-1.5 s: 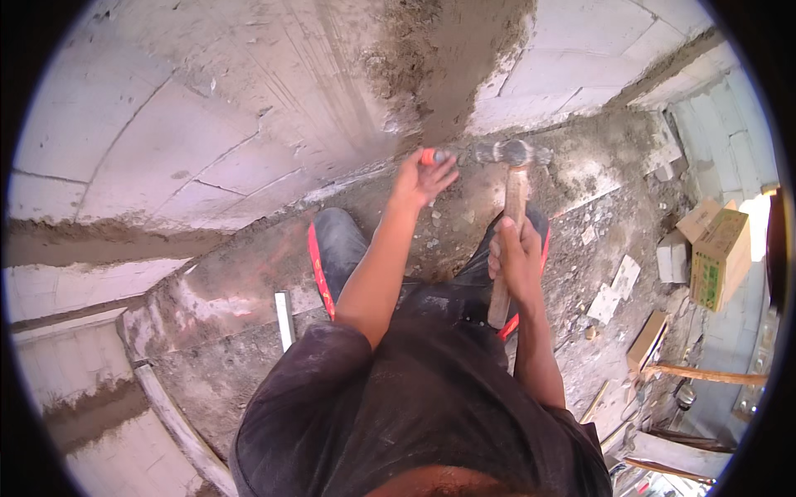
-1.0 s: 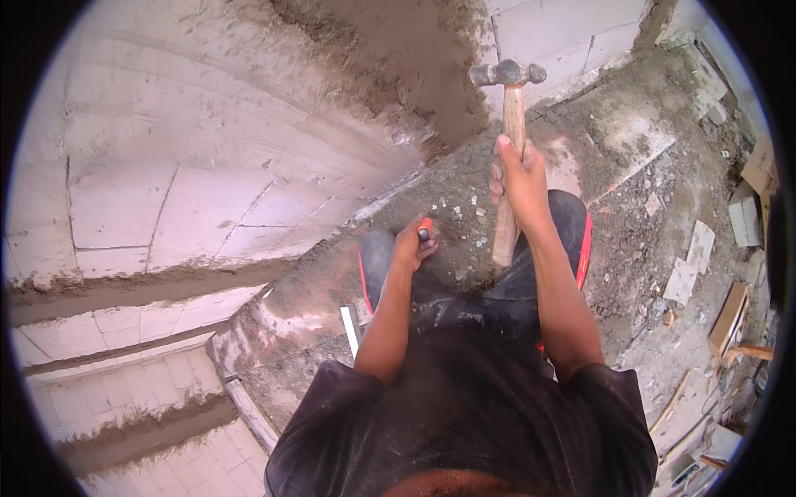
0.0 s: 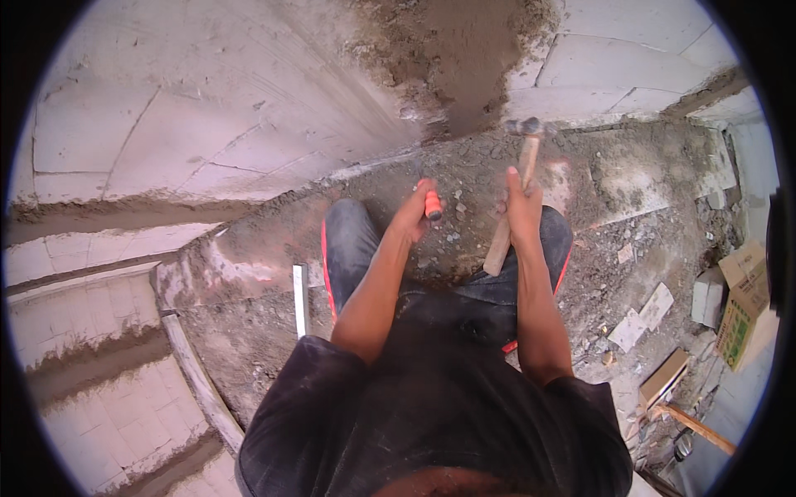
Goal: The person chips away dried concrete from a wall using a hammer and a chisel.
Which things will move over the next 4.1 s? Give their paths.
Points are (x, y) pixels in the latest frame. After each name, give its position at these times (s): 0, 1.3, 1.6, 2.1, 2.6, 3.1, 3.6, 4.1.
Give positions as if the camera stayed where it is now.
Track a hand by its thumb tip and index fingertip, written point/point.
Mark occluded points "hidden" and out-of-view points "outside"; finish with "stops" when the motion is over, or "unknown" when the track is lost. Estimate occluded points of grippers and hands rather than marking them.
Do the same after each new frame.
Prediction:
hammer with wooden handle: (522, 176) (568, 252) (523, 176) (560, 180) (600, 213) (609, 180) (643, 223) (579, 209)
chisel with orange grip: (432, 204) (465, 109) (466, 111) (478, 110) (481, 115) (483, 103) (483, 103) (497, 156)
left hand: (433, 177)/(436, 190) (450, 93)/(461, 107) (452, 92)/(464, 109) (470, 94)/(482, 113) (470, 97)/(487, 113) (472, 88)/(484, 105) (469, 87)/(483, 102) (489, 137)/(497, 155)
right hand: (510, 169)/(513, 182) (510, 265)/(513, 242) (511, 200)/(510, 209) (527, 204)/(520, 222) (574, 224)/(550, 240) (584, 194)/(563, 204) (614, 220)/(587, 212) (560, 221)/(551, 238)

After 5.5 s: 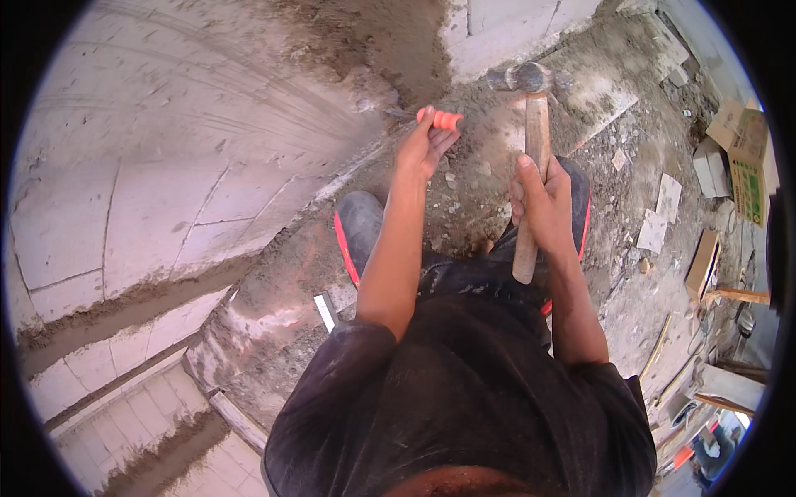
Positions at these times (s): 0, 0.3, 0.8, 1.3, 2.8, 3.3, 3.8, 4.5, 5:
hammer with wooden handle: (536, 139) (555, 129) (606, 60) (607, 68) (533, 132) (547, 156) (584, 159) (546, 151) (560, 199)
chisel with orange grip: (434, 118) (439, 93) (428, 76) (433, 82) (466, 162) (413, 155) (517, 194) (409, 122) (408, 121)
left hand: (430, 108)/(441, 114) (429, 81)/(440, 85) (415, 66)/(430, 69) (423, 73)/(432, 77) (461, 152)/(464, 150) (421, 149)/(424, 159) (522, 192)/(515, 211) (398, 111)/(417, 113) (395, 113)/(409, 111)
right hand: (521, 157)/(519, 168) (539, 143)/(540, 158) (606, 63)/(588, 64) (574, 65)/(561, 71) (522, 140)/(519, 148) (539, 164)/(536, 173) (575, 165)/(569, 176) (535, 173)/(527, 179) (531, 208)/(524, 201)

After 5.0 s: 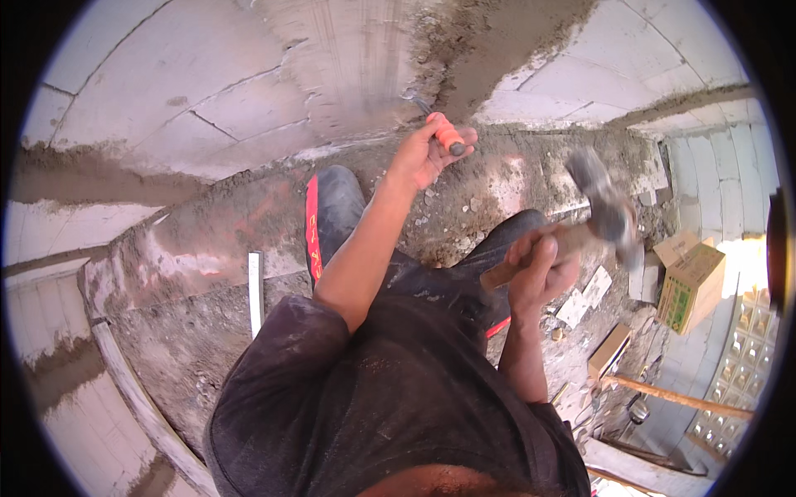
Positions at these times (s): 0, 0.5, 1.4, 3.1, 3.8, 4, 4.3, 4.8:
hammer with wooden handle: (572, 239) (539, 244) (490, 195) (527, 208) (588, 215) (554, 204) (598, 207) (503, 177)
chisel with orange grip: (442, 128) (452, 123) (451, 120) (414, 137) (445, 108) (453, 102) (456, 99) (449, 109)
left hand: (435, 115)/(446, 120) (446, 112)/(456, 118) (444, 108)/(458, 114) (413, 130)/(425, 133) (433, 95)/(452, 100) (440, 89)/(462, 94) (443, 90)/(461, 93) (448, 95)/(457, 99)
right hand: (554, 236)/(539, 231) (523, 241)/(506, 234) (484, 202)/(474, 216) (503, 204)/(488, 216) (575, 220)/(541, 215) (514, 191)/(509, 195) (577, 186)/(550, 190) (496, 173)/(491, 194)

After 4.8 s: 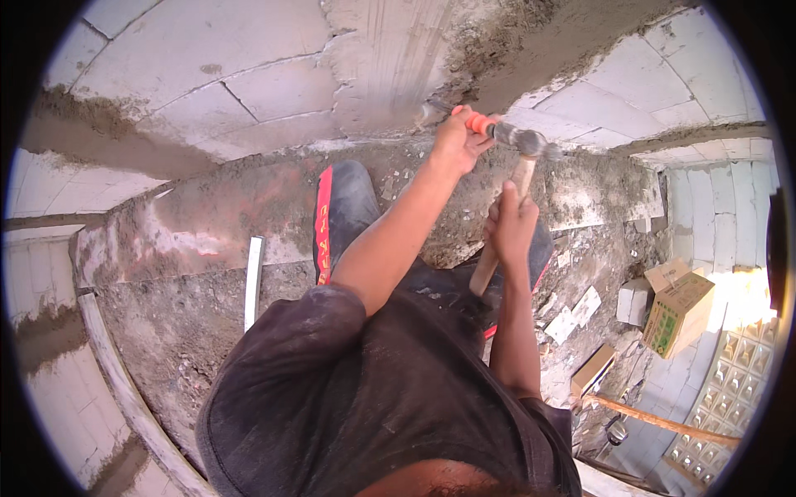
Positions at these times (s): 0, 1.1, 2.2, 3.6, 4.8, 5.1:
hammer with wooden handle: (516, 189) (546, 229) (620, 200) (486, 194) (550, 220) (530, 211)
chisel with orange grip: (470, 119) (448, 150) (464, 122) (439, 127) (449, 149) (447, 149)
left hand: (471, 106)/(479, 111) (446, 135)/(451, 143) (456, 114)/(465, 117) (431, 118)/(441, 119) (447, 140)/(456, 146) (444, 141)/(452, 145)
right hand: (509, 184)/(503, 204) (540, 224)/(529, 235) (620, 192)/(612, 180) (478, 190)/(478, 200) (547, 214)/(530, 209) (526, 209)/(511, 215)

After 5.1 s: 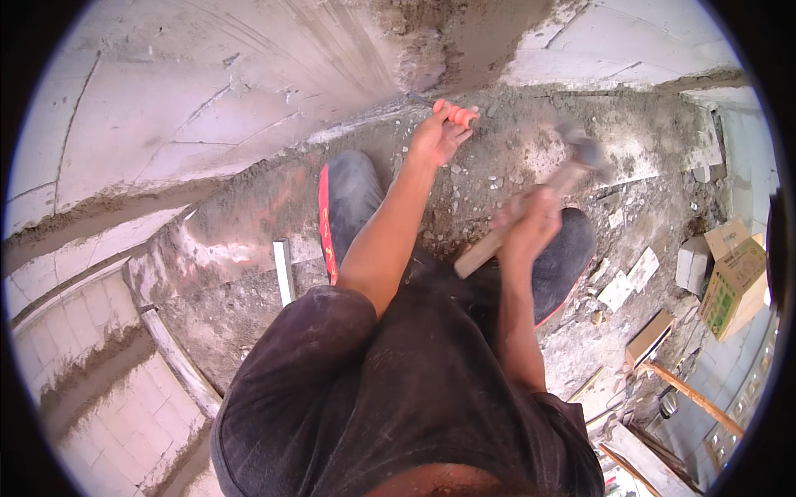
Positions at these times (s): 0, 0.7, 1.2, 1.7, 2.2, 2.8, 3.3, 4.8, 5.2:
hammer with wooden handle: (551, 189) (533, 171) (500, 164) (511, 166) (566, 164) (490, 154) (573, 182) (566, 182) (576, 187)
chisel with orange grip: (453, 113) (457, 101) (451, 98) (442, 98) (447, 95) (443, 99) (455, 113) (456, 102) (454, 101)
left hand: (446, 105)/(458, 107) (449, 91)/(459, 93) (443, 93)/(456, 95) (432, 86)/(448, 87) (435, 91)/(454, 92) (436, 93)/(451, 95) (450, 103)/(461, 108) (446, 92)/(465, 94) (442, 91)/(463, 92)
right hand: (546, 188)/(528, 195) (542, 172)/(539, 173) (494, 162)/(493, 175) (505, 162)/(496, 177) (552, 158)/(537, 165) (505, 153)/(503, 166) (568, 175)/(557, 189) (525, 170)/(510, 187) (540, 171)/(522, 189)

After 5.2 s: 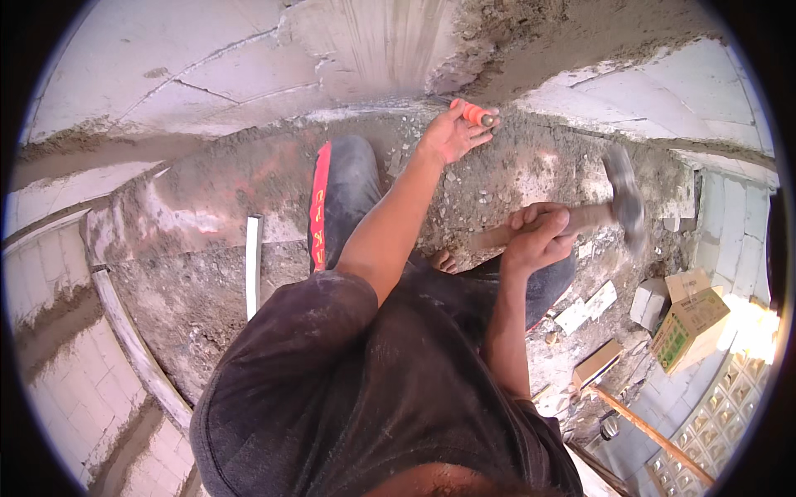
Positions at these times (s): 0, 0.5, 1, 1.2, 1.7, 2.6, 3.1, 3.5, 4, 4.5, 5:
hammer with wooden handle: (578, 220) (528, 175) (488, 177) (538, 187) (564, 263) (554, 241) (541, 223) (577, 247) (612, 285) (635, 424) (661, 416)
chisel with orange grip: (470, 112) (472, 103) (442, 97) (445, 109) (411, 163) (431, 180) (480, 128) (499, 119) (543, 115) (584, 78) (605, 61)
left hand: (461, 99)/(480, 105) (460, 90)/(485, 96) (435, 93)/(456, 90) (435, 105)/(456, 105) (417, 151)/(417, 160) (433, 169)/(437, 177) (494, 126)/(498, 131) (514, 114)/(518, 127) (558, 111)/(558, 126) (594, 55)/(606, 88) (619, 39)/(625, 68)
right hand: (549, 199)/(527, 211) (522, 181)/(516, 186) (480, 186)/(480, 194) (525, 189)/(515, 204) (558, 259)/(548, 273) (549, 229)/(545, 237) (534, 212)/(530, 221) (560, 243)/(554, 246) (594, 288)/(578, 280) (609, 429)/(637, 370) (670, 382)/(660, 349)

